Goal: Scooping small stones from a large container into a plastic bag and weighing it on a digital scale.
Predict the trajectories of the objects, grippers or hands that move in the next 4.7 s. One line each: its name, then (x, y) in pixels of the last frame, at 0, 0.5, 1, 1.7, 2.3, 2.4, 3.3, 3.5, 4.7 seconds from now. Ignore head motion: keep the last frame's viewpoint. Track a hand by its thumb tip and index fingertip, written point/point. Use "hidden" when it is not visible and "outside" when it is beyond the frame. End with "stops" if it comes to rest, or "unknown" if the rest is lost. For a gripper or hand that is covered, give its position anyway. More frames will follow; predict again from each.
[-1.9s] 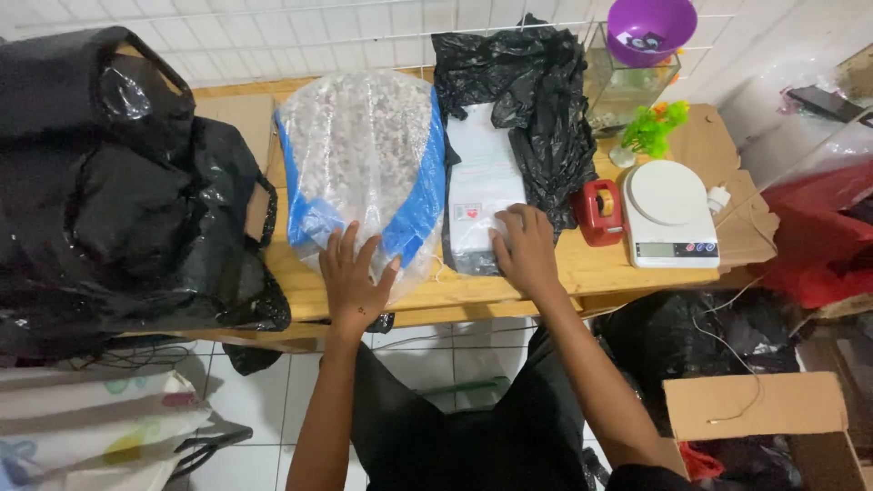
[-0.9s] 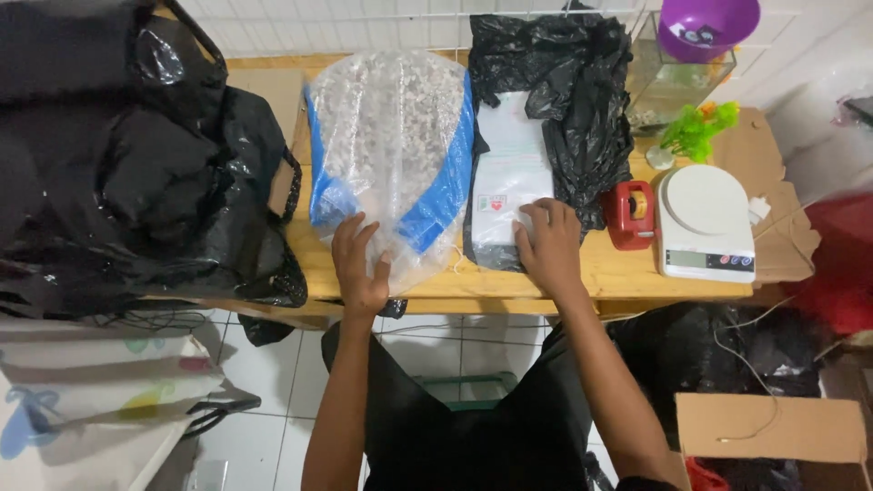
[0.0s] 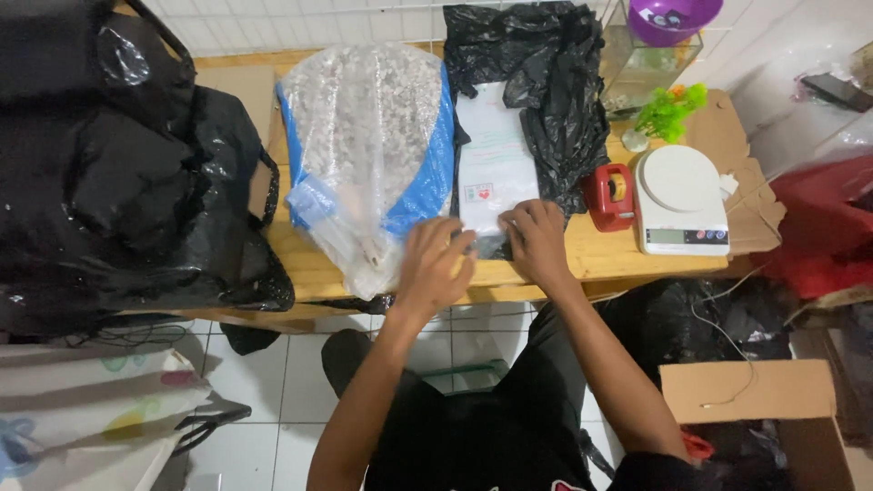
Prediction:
small clear plastic bag: hidden hidden hidden (500, 193) (508, 205) (507, 208) (633, 195) (680, 211) (641, 216)
left hand: (471, 255)/(473, 236) (486, 220)/(489, 218) (480, 218)/(483, 220) (508, 242)/(495, 214) (503, 241)/(482, 197) (507, 245)/(502, 215) (484, 214)/(499, 213) (487, 206)/(498, 210) (510, 231)/(513, 203)
right hand: (506, 223)/(502, 220) (514, 244)/(501, 241) (497, 231)/(496, 223) (520, 208)/(522, 217) (552, 173)/(544, 183) (545, 182)/(542, 191) (743, 175)/(713, 181) (819, 197)/(786, 202) (749, 185)/(724, 174)

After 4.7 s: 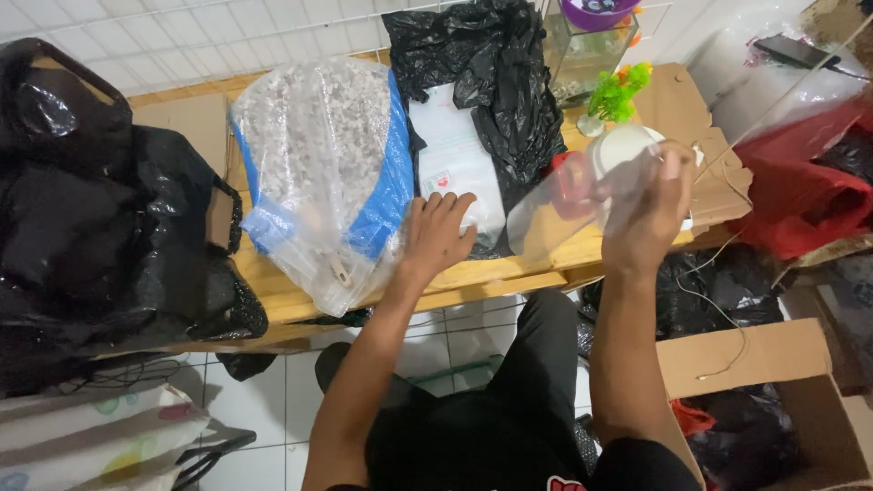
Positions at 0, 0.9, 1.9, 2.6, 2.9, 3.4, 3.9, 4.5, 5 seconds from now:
small clear plastic bag: (584, 202) (529, 212) (464, 222) (452, 220) (431, 219) (355, 170) (311, 192) (299, 200) (295, 197)
left hand: (474, 229)/(473, 200) (442, 223)/(453, 210) (426, 186)/(417, 186) (459, 253)/(454, 210) (422, 235)/(436, 209) (329, 219)/(332, 195) (295, 219)/(298, 211) (284, 242)/(294, 223) (301, 255)/(276, 211)
right hand: (677, 160)/(655, 152) (620, 161)/(626, 149) (503, 199)/(506, 179) (487, 204)/(472, 192) (440, 238)/(443, 201) (413, 223)/(418, 188) (345, 282)/(326, 265) (359, 253)/(347, 244) (368, 241)/(342, 227)

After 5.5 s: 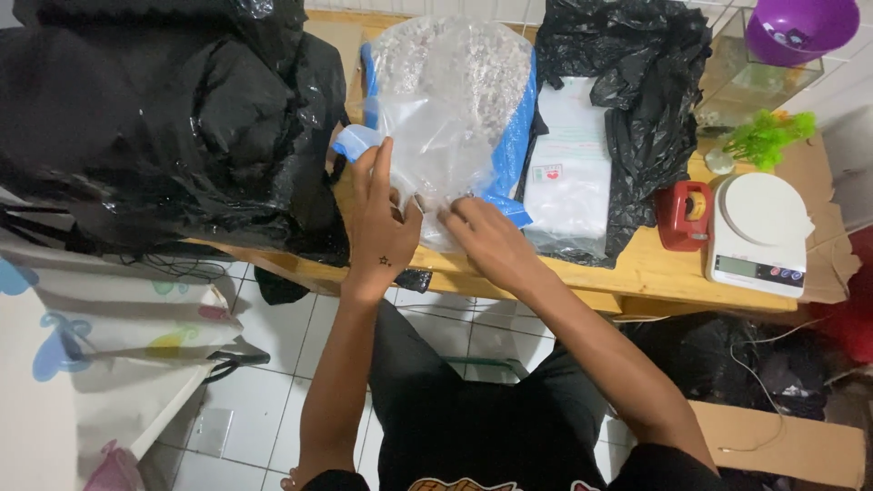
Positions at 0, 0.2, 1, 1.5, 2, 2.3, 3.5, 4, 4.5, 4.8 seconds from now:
small clear plastic bag: (423, 139) (419, 140) (411, 142) (398, 133) (396, 132) (408, 136) (423, 131) (418, 133) (409, 134) (420, 129)
pale pink plastic scoop: hidden hidden (430, 206) (429, 194) (428, 180) (433, 180) (446, 182) (462, 183) (487, 198) (517, 197)
left hand: (407, 201)/(391, 139) (403, 204)/(384, 139) (406, 206)/(392, 140) (387, 194)/(357, 132) (386, 191)/(357, 133) (395, 196)/(375, 135) (430, 199)/(417, 137) (427, 193)/(408, 130) (428, 190)/(404, 124) (445, 177)/(412, 110)
right hand: (470, 232)/(446, 224) (490, 208)/(471, 203) (463, 207)/(450, 187) (492, 227)/(456, 193) (468, 233)/(448, 224) (464, 195)/(459, 192) (440, 190)/(440, 204) (495, 187)/(496, 179) (543, 199)/(529, 204) (575, 200)/(558, 200)

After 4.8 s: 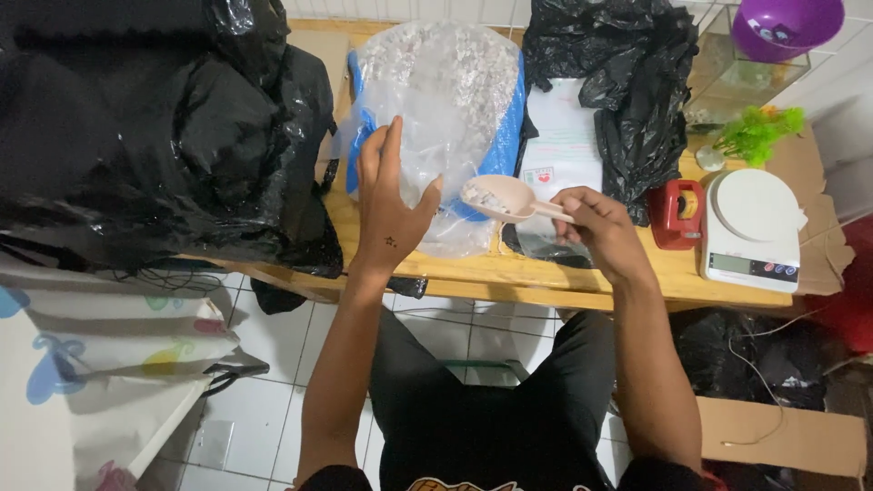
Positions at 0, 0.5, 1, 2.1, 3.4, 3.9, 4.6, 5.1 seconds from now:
small clear plastic bag: (406, 136) (448, 120) (459, 119) (514, 120) (663, 158) (715, 185) (813, 202) (821, 185)
pale pink plastic scoop: (507, 200) (547, 149) (539, 126) (582, 65) (809, 223) (872, 220) outside outside
left hand: (434, 184)/(398, 118) (452, 96)/(445, 86) (511, 77)/(494, 96) (535, 36)/(542, 21) (746, 109)/(757, 87) (823, 145)/(867, 125) outside outside
right hand: (567, 201)/(549, 202) (614, 161)/(601, 164) (605, 136)/(587, 144) (664, 52)/(652, 54) (792, 262)/(790, 285) (824, 260)/(815, 272) outside outside

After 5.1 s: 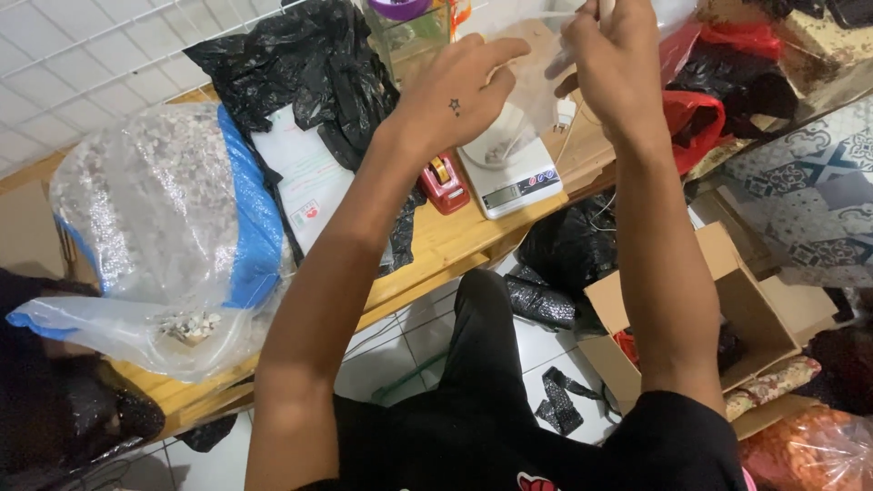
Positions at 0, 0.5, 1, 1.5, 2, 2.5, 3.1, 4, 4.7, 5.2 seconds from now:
small clear plastic bag: (518, 98) (518, 97) (518, 97) (525, 92) (525, 73) (525, 97) stops
pale pink plastic scoop: (606, 8) hidden hidden hidden hidden (215, 302) hidden hidden hidden (206, 316)
large clear and blue bag of stones: (164, 232) (164, 232) (164, 232) (164, 232) (164, 232) (164, 232) (174, 233) (198, 220) (189, 225) (176, 233)
left hand: (503, 69)/(526, 43) (501, 39)/(476, 45) (502, 41)/(500, 27) (517, 41)/(508, 35) (389, 141)/(388, 98) (117, 354)/(75, 360) (152, 379)/(124, 356) (157, 333)/(113, 331) (133, 338)/(75, 345) (197, 340)/(115, 321)
right hand: (577, 25)/(573, 25) (589, 6)/(575, 28) (562, 23)/outside outside (594, 9)/(579, 48) (266, 296)/(248, 282) (226, 321)/(224, 317) (232, 291)/(234, 289) (227, 290)/(242, 296) (223, 303)/(233, 291)

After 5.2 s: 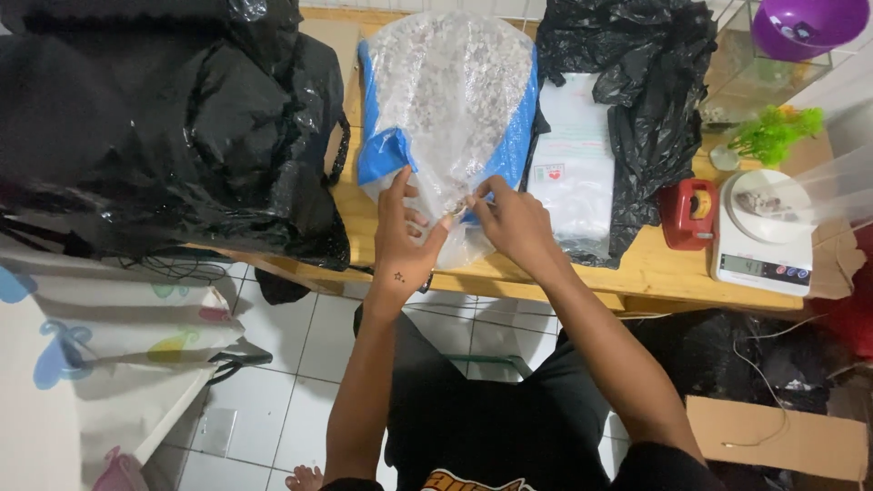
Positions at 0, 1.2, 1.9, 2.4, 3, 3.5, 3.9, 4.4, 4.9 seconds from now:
small clear plastic bag: (805, 195) (805, 195) (805, 195) (805, 195) (806, 184) (790, 186) (779, 187) stops
pale pink plastic scoop: (450, 207) (463, 211) (498, 218) (691, 222) outside outside outside outside outside
left hand: (447, 223)/(405, 169) (415, 201)/(410, 166) (418, 192)/(409, 160) (603, 167)/(612, 138) outside outside outside outside outside
right hand: (473, 206)/(478, 201) (503, 216)/(497, 217) (535, 221)/(531, 215) (731, 256)/(742, 234) outside outside outside outside outside

